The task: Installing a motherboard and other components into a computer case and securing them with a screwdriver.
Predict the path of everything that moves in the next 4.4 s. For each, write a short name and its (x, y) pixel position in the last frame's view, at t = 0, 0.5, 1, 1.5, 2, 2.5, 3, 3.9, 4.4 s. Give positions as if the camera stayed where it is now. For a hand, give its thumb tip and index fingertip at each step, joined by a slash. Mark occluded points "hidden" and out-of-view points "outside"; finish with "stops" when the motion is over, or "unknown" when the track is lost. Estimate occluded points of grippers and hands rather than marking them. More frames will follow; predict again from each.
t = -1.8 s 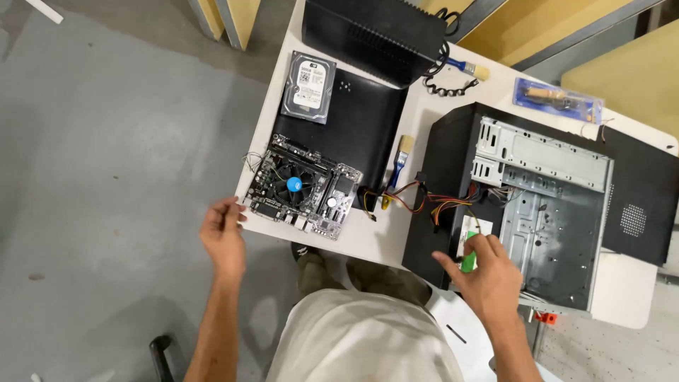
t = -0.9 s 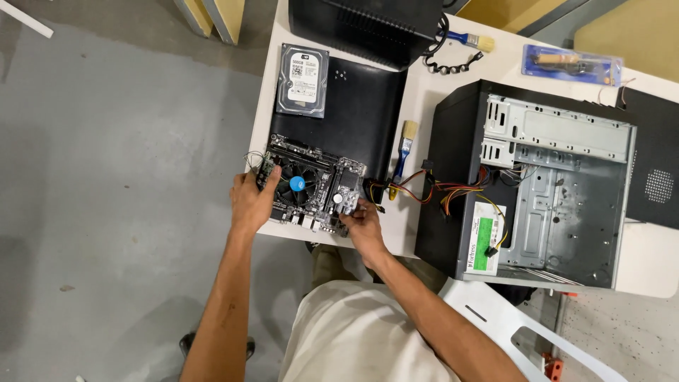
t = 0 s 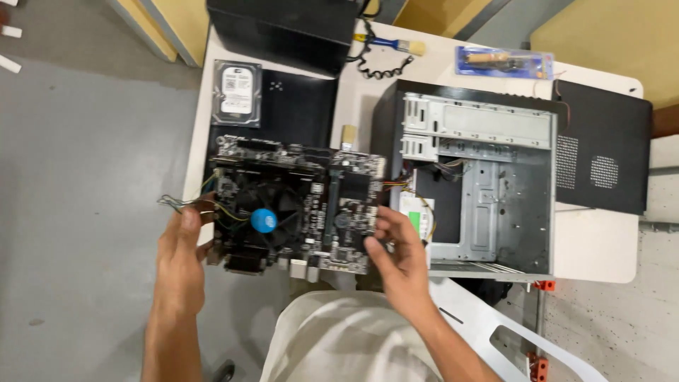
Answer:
motherboard with CPU fan: (292, 209) (582, 229) (536, 215) (506, 206) (485, 205) (471, 207) (468, 216) (453, 229) (439, 222)
left hand: (191, 205)/(204, 193) (493, 216)/(474, 242) (492, 192)/(454, 210) (469, 192)/(433, 221) (472, 187)/(437, 223) (474, 189)/(426, 218) (479, 211)/(434, 231) (416, 253)/(369, 263) (396, 273)/(355, 265)
right hand: (370, 241)/(381, 210) (629, 258)/(636, 241) (583, 226)/(581, 211) (539, 214)/(544, 200) (501, 220)/(525, 208) (481, 225)/(499, 217) (482, 229)/(491, 230) (451, 207)/(451, 189) (440, 204)/(438, 187)

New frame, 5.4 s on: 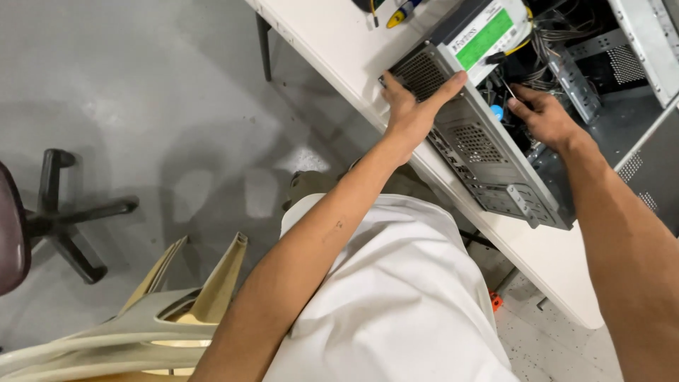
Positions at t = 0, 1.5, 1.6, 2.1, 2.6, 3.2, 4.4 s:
motherboard with CPU fan: (511, 115) (522, 117) (515, 116) (512, 113) (493, 122) (513, 130) (484, 134)
left hand: (461, 77)/(379, 73) (440, 96)/(381, 90) (469, 127)/(413, 126) (493, 132)/(411, 115) (522, 117)/(430, 99) (609, 38)/(618, 49) (525, 73)/(520, 74)
right hand: (509, 102)/(511, 86) (510, 93)/(511, 87) (502, 100)/(509, 94) (515, 81)/(518, 90) (513, 86)/(514, 97) (533, 103)/(529, 99) (570, 126)/(549, 128)

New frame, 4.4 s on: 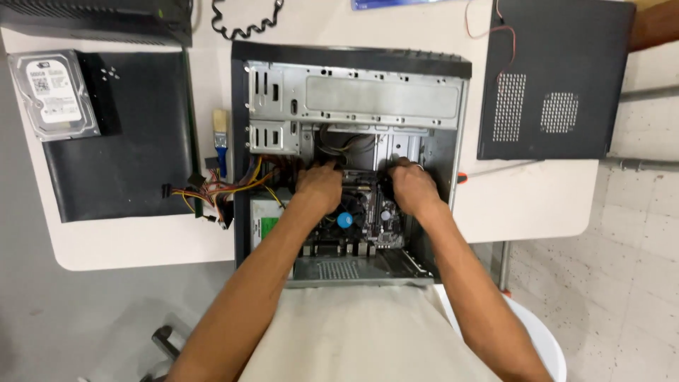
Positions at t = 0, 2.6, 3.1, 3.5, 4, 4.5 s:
long screwdriver with orange and black handle: (481, 174) hidden hidden hidden (513, 341) (538, 317)
small silver screw: hidden hidden (296, 247) (312, 252) (353, 228) (417, 191)
left hand: (330, 194)/(335, 173) (156, 136)/(154, 135) (283, 246)/(275, 231) (306, 258)/(298, 238) (348, 228)/(343, 220) (378, 169)/(395, 173)

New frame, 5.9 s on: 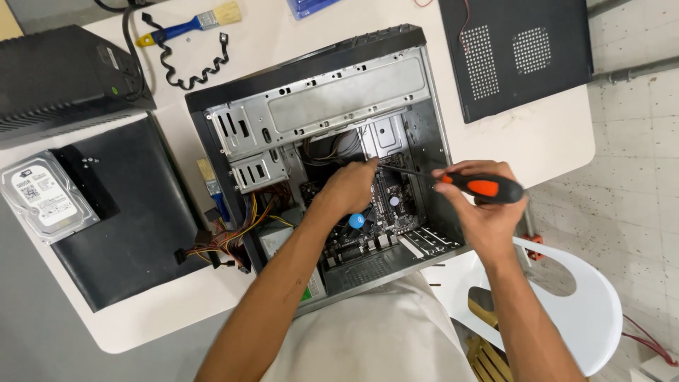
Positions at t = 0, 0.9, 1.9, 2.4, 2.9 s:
long screwdriver with orange and black handle: (440, 177) (419, 184) (421, 183) (415, 176) (414, 194)
left hand: (365, 185)/(374, 161) (415, 181)/(417, 172) (411, 190)/(413, 185) (414, 184)/(412, 180) (363, 209)/(368, 183)
right hand: (430, 184)/(459, 177) (420, 212)/(438, 169) (424, 185)/(475, 195) (430, 191)/(433, 170) (428, 200)/(446, 189)

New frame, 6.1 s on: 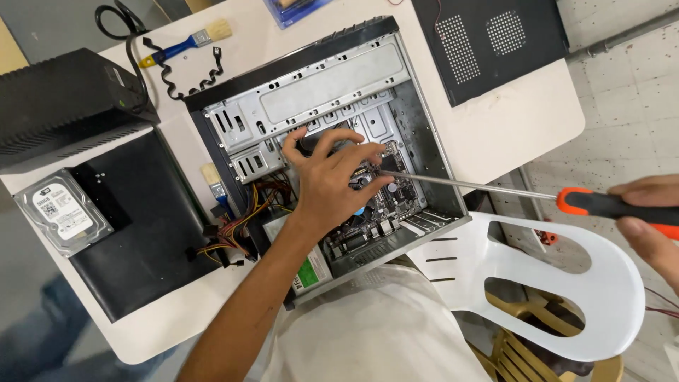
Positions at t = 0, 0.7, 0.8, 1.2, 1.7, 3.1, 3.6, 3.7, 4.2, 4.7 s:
long screwdriver with orange and black handle: (541, 196) (445, 143) (444, 143) (442, 140) (443, 142) (434, 133) (435, 138) (439, 137) (435, 139) (430, 144)
small silver screw: (379, 172) (384, 143) (382, 143) (386, 141) (386, 143) hidden hidden hidden hidden hidden
left hand: (395, 175)/(382, 150) (345, 153)/(351, 151) (341, 155)/(348, 152) (341, 158)/(347, 154) (346, 157)/(353, 153) (421, 141)/(431, 140) (425, 151)/(424, 141) (422, 148)/(430, 142) (424, 145)/(424, 143) (366, 167)/(370, 148)
right hand: (617, 213)/(619, 190) (469, 150)/(468, 137) (466, 150)/(466, 138) (465, 145)/(464, 137) (466, 148)/(464, 139) (462, 150)/(446, 113) (439, 132)/(493, 131) (447, 162)/(450, 120) (446, 151)/(457, 124) (452, 153)/(451, 131)

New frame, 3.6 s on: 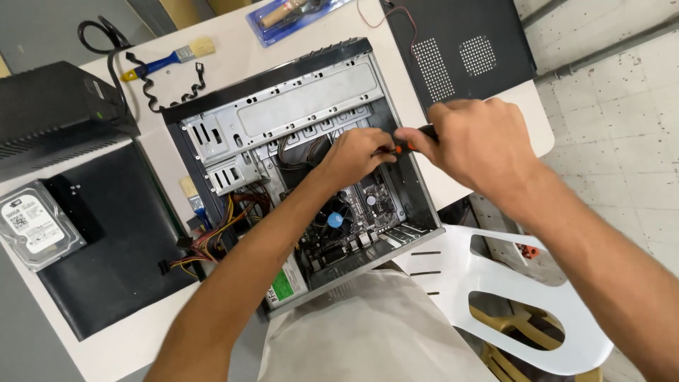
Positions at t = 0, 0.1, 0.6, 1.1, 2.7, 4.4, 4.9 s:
long screwdriver with orange and black handle: (401, 145) (405, 145) (402, 147) (395, 151) hidden hidden (372, 197)
small silver screw: hidden hidden hidden hidden (296, 251) hidden (268, 228)
left hand: (396, 159)/(394, 149) (392, 156)/(399, 150) (395, 154)/(395, 151) (329, 171)/(334, 153) (281, 262)/(290, 248) (210, 225)/(230, 197) (216, 251)/(223, 243)
right hand: (400, 138)/(451, 138) (409, 167)/(411, 127) (408, 157)/(419, 132) (416, 160)/(414, 138) unknown

